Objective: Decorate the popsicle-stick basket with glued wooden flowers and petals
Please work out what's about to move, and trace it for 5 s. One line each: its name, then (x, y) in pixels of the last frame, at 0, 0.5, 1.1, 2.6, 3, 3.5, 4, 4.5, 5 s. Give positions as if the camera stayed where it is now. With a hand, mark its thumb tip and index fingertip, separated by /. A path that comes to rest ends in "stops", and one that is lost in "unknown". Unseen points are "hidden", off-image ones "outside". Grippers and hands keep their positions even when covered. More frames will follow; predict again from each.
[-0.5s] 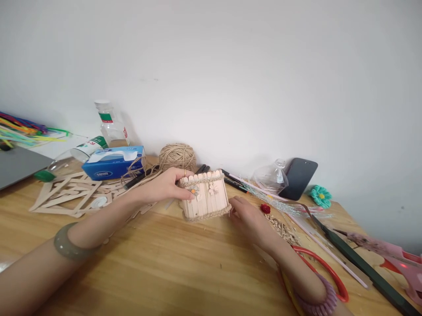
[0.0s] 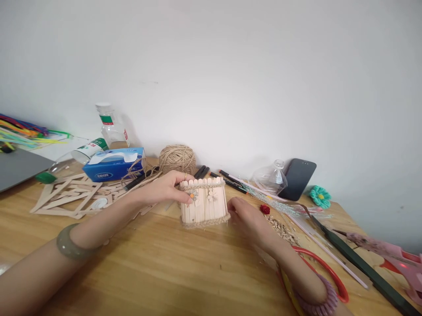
popsicle-stick basket with twine trim: (204, 203) (208, 211) (210, 205) (212, 205) (210, 215) (212, 218) (214, 221) (210, 224) (208, 221)
left hand: (194, 203)/(198, 196) (202, 211)/(206, 202) (202, 207)/(204, 197) (201, 202)/(204, 199) (199, 209)/(201, 206) (200, 213)/(202, 210) (198, 215)/(209, 209) (200, 219)/(206, 215) (202, 214)/(208, 208)
right hand: (233, 209)/(231, 215) (230, 211)/(224, 218) (226, 209)/(223, 213) (230, 201)/(234, 211) (239, 199)/(241, 207) (238, 205)/(235, 207) (239, 207)/(236, 213) (250, 206)/(244, 214) (234, 220)/(230, 229)

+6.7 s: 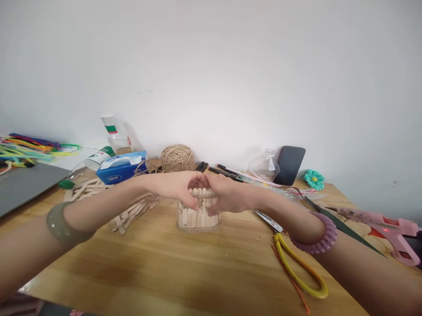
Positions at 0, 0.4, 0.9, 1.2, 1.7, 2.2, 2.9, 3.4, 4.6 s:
popsicle-stick basket with twine trim: (199, 209) (195, 213) (192, 209) (177, 194) (177, 194) (181, 195) (192, 204) (192, 204) (189, 229)
small wooden petal: hidden hidden hidden hidden hidden (231, 188) (203, 202) (203, 203) (202, 222)
left hand: (198, 210)/(214, 192) (207, 223)/(209, 197) (198, 218)/(195, 211) (183, 199)/(183, 193) (181, 200)/(182, 194) (187, 201)/(186, 195) (204, 206)/(204, 199) (204, 204)/(203, 198) (204, 230)/(204, 219)
right hand: (209, 213)/(197, 185) (204, 219)/(196, 179) (214, 173)/(208, 155) (240, 197)/(234, 198) (224, 205)/(225, 203) (232, 189)/(231, 192) (204, 199)/(204, 203) (210, 201)/(203, 203) (214, 226)/(201, 225)

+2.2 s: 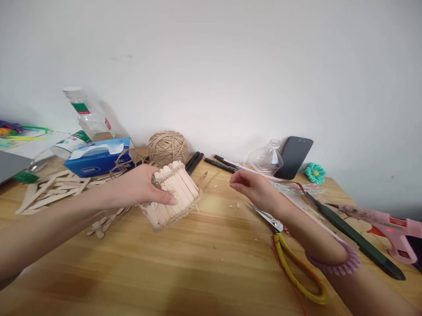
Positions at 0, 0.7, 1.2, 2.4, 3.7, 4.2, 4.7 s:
popsicle-stick basket with twine trim: (171, 195) (184, 210) (184, 212) (180, 242) stops
small wooden petal: (231, 184) (199, 207) (199, 211) (197, 234) hidden (200, 233) (197, 234)
left hand: (179, 203)/(178, 194) (200, 214)/(199, 203) (200, 214)/(199, 203) (199, 244)/(200, 227) (192, 253)/(199, 234) (196, 248)/(194, 232) (198, 246)/(197, 230)
right hand: (232, 185)/(231, 189) (201, 204)/(200, 209) (208, 209)/(199, 211) (212, 239)/(195, 238) (207, 248)/(211, 253) (206, 230)/(205, 239) (206, 230)/(198, 239)

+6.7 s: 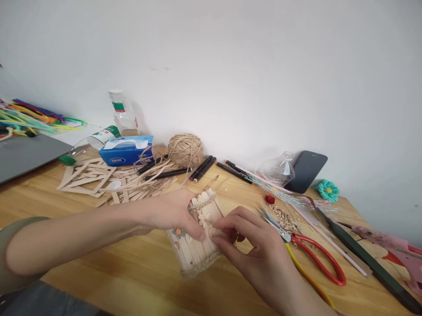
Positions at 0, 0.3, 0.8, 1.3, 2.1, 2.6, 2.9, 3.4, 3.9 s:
popsicle-stick basket with twine trim: (196, 233) (196, 233) (196, 232) (197, 232) (200, 231) (198, 230) (198, 231) (198, 230) (201, 217)
small wooden petal: (211, 230) (212, 229) (214, 230) (215, 230) (211, 221) (210, 219) (210, 218) (210, 218) hidden
left hand: (209, 244)/(220, 227) (212, 238)/(221, 223) (214, 229)/(219, 223) (213, 228)/(222, 222) (223, 194)/(217, 217) (223, 185)/(220, 209) (223, 183)/(220, 211) (223, 184)/(221, 212) (227, 174)/(222, 206)
right hand: (219, 233)/(212, 230) (219, 232)/(214, 234) (224, 229)/(218, 238) (223, 229)/(218, 237) (242, 224)/(226, 214) (230, 246)/(214, 225) (232, 244)/(215, 223) (232, 248)/(217, 221) (245, 221)/(238, 214)

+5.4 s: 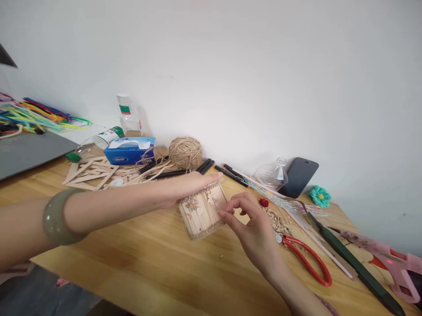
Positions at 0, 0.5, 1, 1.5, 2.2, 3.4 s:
popsicle-stick basket with twine trim: (203, 209) (195, 200) (194, 200) (194, 201) stops
small wooden petal: (220, 212) (226, 224) (225, 230) (225, 230) (225, 230) hidden
left hand: (229, 173)/(220, 202) (220, 171)/(205, 196) (220, 173)/(208, 196) (217, 171)/(208, 195) (217, 171)/(209, 194) (213, 169)/(209, 191)
right hand: (221, 210)/(225, 215) (232, 227)/(228, 230) (232, 226)/(223, 229) (233, 231)/(228, 233) (234, 230)/(231, 234) (229, 238)/(225, 244)

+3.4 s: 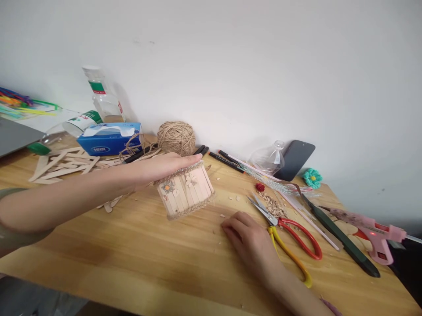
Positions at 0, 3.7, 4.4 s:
popsicle-stick basket with twine trim: (185, 189) hidden (172, 161)
right hand: (227, 225)/(223, 230) (227, 202)/(224, 206) (225, 187)/(217, 184)

